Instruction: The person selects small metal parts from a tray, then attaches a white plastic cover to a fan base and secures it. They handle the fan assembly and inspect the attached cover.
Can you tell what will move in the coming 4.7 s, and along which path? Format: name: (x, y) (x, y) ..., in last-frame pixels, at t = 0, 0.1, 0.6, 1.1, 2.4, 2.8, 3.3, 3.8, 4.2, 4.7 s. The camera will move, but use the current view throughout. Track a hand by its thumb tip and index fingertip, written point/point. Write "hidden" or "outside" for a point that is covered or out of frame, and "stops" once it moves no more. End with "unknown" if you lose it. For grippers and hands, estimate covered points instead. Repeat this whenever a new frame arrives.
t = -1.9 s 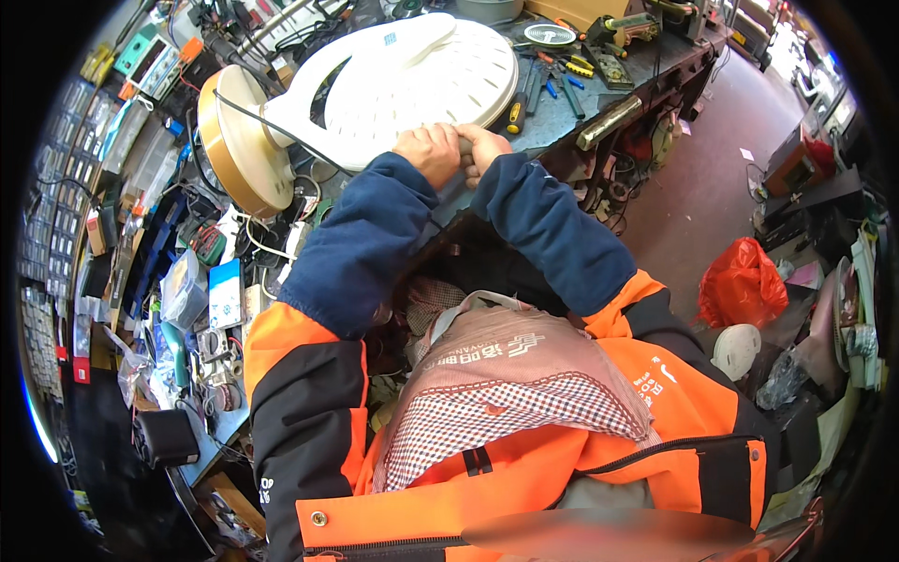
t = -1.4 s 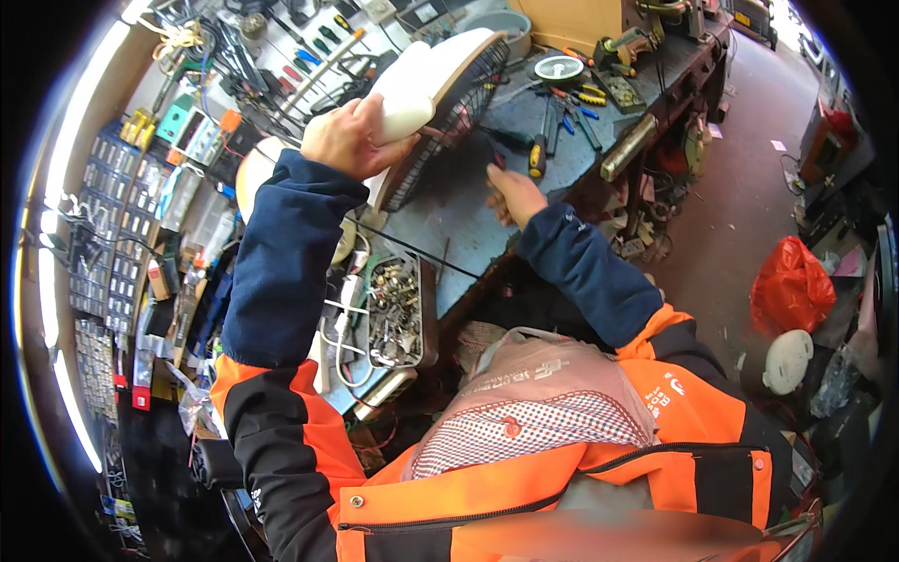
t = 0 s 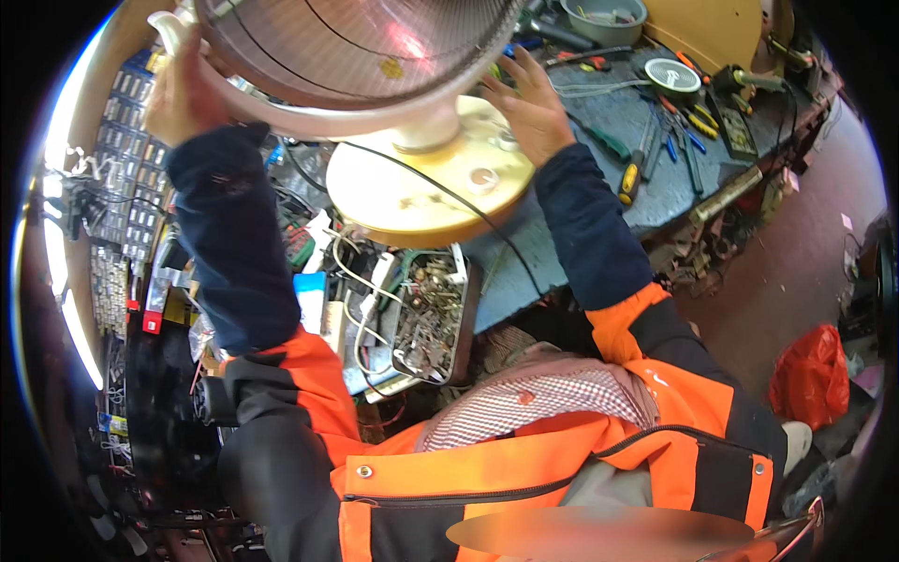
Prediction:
white fan-style heater with yellow base: (393, 84) (411, 75) (392, 101) (388, 102) (397, 98) (413, 97) (402, 102) (419, 110) (425, 120) (416, 114)
small flat metal bracket with holes: hidden hidden hidden (478, 105) hidden hidden (485, 68) hidden hidden hidden
left hand: (207, 38)/(207, 36) (223, 49)/(227, 47) (240, 113)/(249, 102) (242, 111)/(250, 103) (234, 121)/(243, 108) (232, 119)/(243, 106) (239, 117)/(246, 104) (237, 118)/(250, 110) (240, 138)/(249, 126) (258, 140)/(269, 130)
right hand: (505, 100)/(521, 51) (525, 83)/(532, 51) (473, 156)/(479, 90) (481, 119)/(501, 83) (478, 101)/(500, 70) (518, 64)/(537, 35) (484, 98)/(500, 78) (529, 67)/(535, 49) (579, 60)/(576, 56) (572, 73)/(585, 63)

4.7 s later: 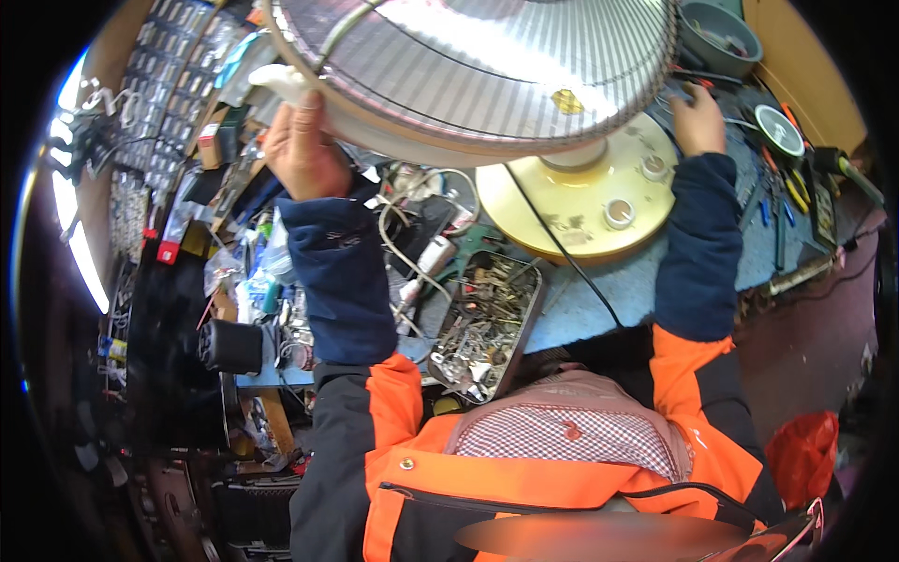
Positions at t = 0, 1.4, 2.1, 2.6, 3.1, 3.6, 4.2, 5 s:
white fan-style heater with yellow base: (506, 101) (524, 58) (667, 114) (669, 100) (674, 96) (598, 184) (638, 199) (646, 212)
small flat metal bracket with holes: hidden (724, 114) hidden hidden (582, 342) hidden hidden hidden
left hand: (300, 99)/(316, 88) outside (644, 233)/(667, 152) (639, 197)/(655, 100) (637, 204)/(641, 116) (651, 244)/(678, 183) (613, 299)/(655, 280) (633, 300)/(672, 281)
right hand: (671, 91)/(684, 83) (677, 91)/(653, 29) (642, 110)/(599, 82) (599, 106)/(580, 87) (647, 116)/(655, 105) (678, 309)/(668, 277) (706, 299)/(697, 253) (667, 316)/(678, 301)

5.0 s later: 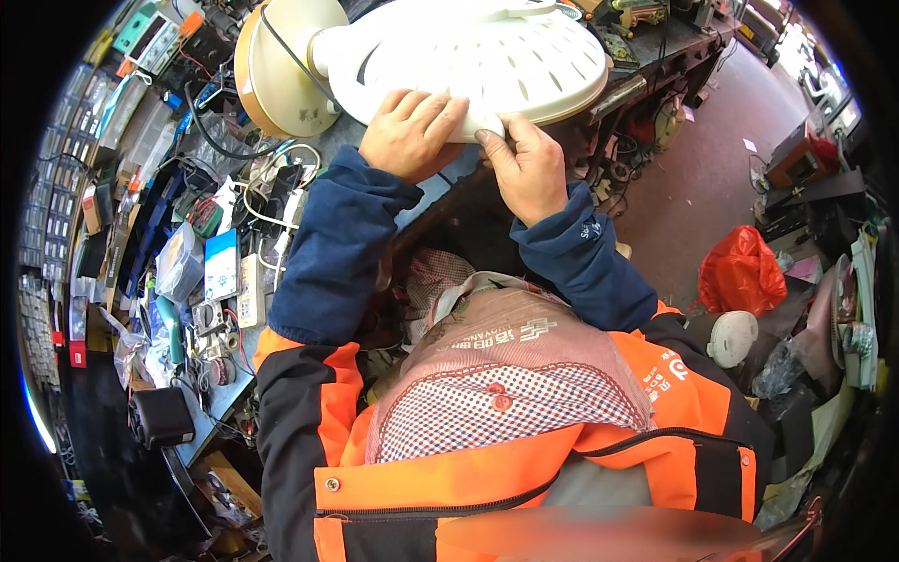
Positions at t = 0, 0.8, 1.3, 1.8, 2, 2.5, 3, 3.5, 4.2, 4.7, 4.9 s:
white fan-style heater with yellow base: (428, 67) (412, 59) (406, 54) (408, 59) (418, 62) (422, 62) (430, 61) (428, 60) (412, 56) (403, 57) (402, 55)
left hand: (455, 141)/(467, 97) (463, 124)/(461, 54) (468, 116)/(457, 39) (470, 118)/(451, 35) (422, 87)/(375, 30) (370, 88)/(381, 89) (371, 84)/(382, 85) (367, 84)/(381, 84) (336, 91)/(360, 92) (326, 93)/(354, 47) (329, 94)/(355, 59)
right hand: (485, 133)/(489, 121) (494, 104)/(495, 98) (503, 88)/(501, 90) (501, 81)/(503, 75) (505, 77)/(509, 72) (488, 78)/(496, 80) (485, 95)/(488, 82) (483, 91)/(482, 74) (486, 84)/(480, 71) (479, 78)/(470, 72) (475, 79)/(462, 74)

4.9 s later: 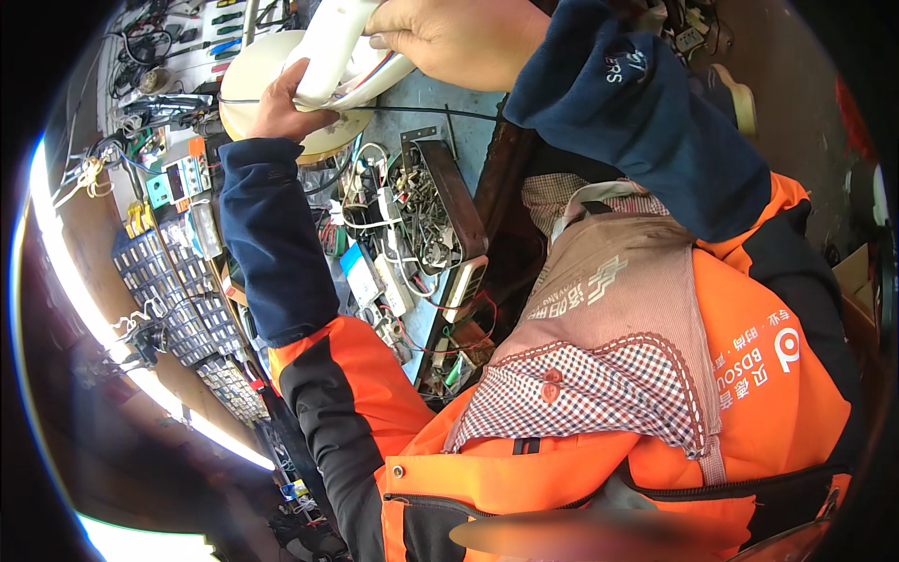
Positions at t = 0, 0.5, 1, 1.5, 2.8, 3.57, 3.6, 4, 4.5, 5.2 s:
white fan-style heater with yellow base: (337, 53) (336, 54) (337, 48) (351, 41) (359, 30) (359, 32) (359, 32) (358, 35) (361, 33) (391, 43)
left hand: (332, 114)/(327, 71) (308, 115)/(325, 77) (312, 109)/(332, 81) (347, 117)/(348, 64) (369, 105)/(362, 68) (384, 90)/(355, 60) (384, 90)/(356, 61) (392, 89)/(356, 54) (402, 77)/(372, 43) (412, 77)/(387, 28)
right hand: (381, 39)/(374, 39) (383, 39)/(375, 39) (386, 35)/(375, 33) (396, 35)/(386, 31) (444, 46)/(394, 9) (427, 23)/(434, 2) (428, 13)/(445, 5) (417, 12)/(441, 22) (459, 40)/(472, 13) (442, 143)/(420, 127)

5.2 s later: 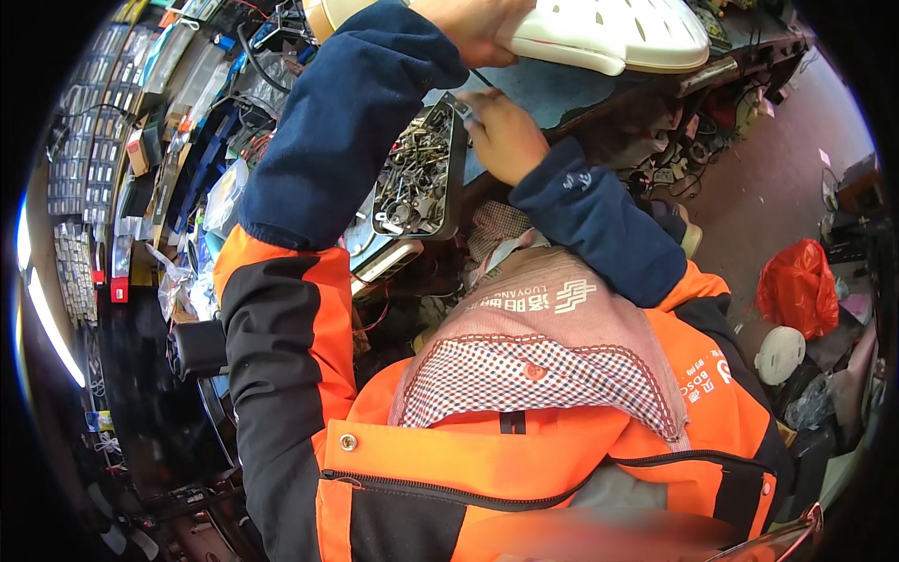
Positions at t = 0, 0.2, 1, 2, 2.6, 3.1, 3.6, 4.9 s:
white fan-style heater with yellow base: (527, 25) (526, 5) outside stops
small flat metal bracket with holes: (458, 105) (467, 101) (543, 67) (540, 65) (540, 65) (539, 63) (539, 65) (546, 66)
left hand: (513, 58)/(535, 14) (508, 55)/(525, 12) (519, 51)/(521, 13) stops
right hand: (467, 123)/(460, 97) (452, 102)/(456, 87) (551, 103)/(545, 91) (549, 98)/(541, 84) (549, 99)/(543, 86) (549, 98)/(542, 88) (547, 101)/(541, 89) (553, 86)/(549, 73)

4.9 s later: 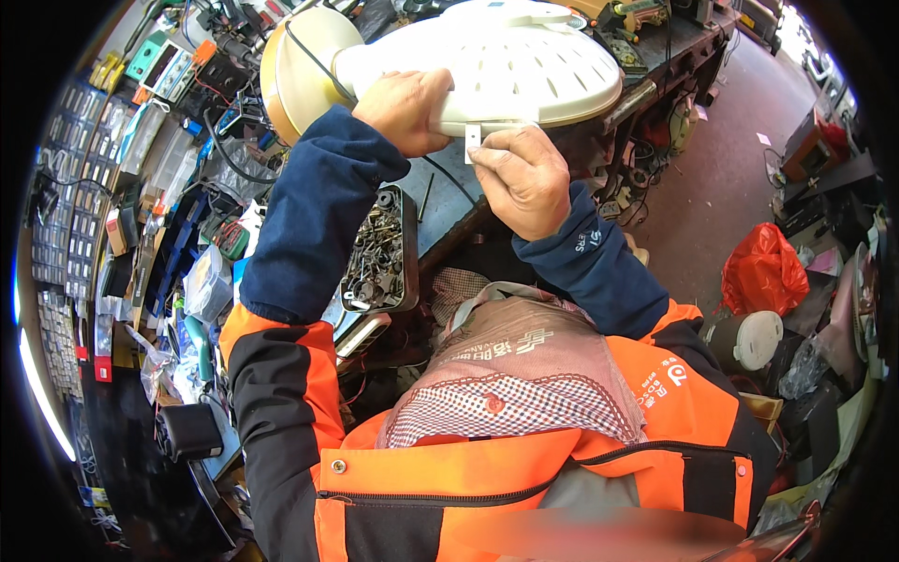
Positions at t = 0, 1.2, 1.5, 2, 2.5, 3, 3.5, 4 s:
white fan-style heater with yellow base: (444, 66) (446, 69) (446, 74) (438, 82) (447, 93) (455, 111) (456, 120) (451, 129)
left hand: (450, 132)/(444, 92) (443, 139)/(444, 105) (440, 145)/(441, 112) (446, 163)/(448, 117) (389, 143)/(402, 150) (359, 169)/(386, 177) (366, 182)/(400, 183) (370, 188)/(407, 193)
right hand: (480, 159)/(474, 150) (513, 151)/(504, 169) (519, 105)/(499, 147) (513, 129)/(513, 171) (491, 180)/(498, 218) (476, 209)/(455, 215) (474, 219)/(451, 208) (526, 203)/(513, 190)

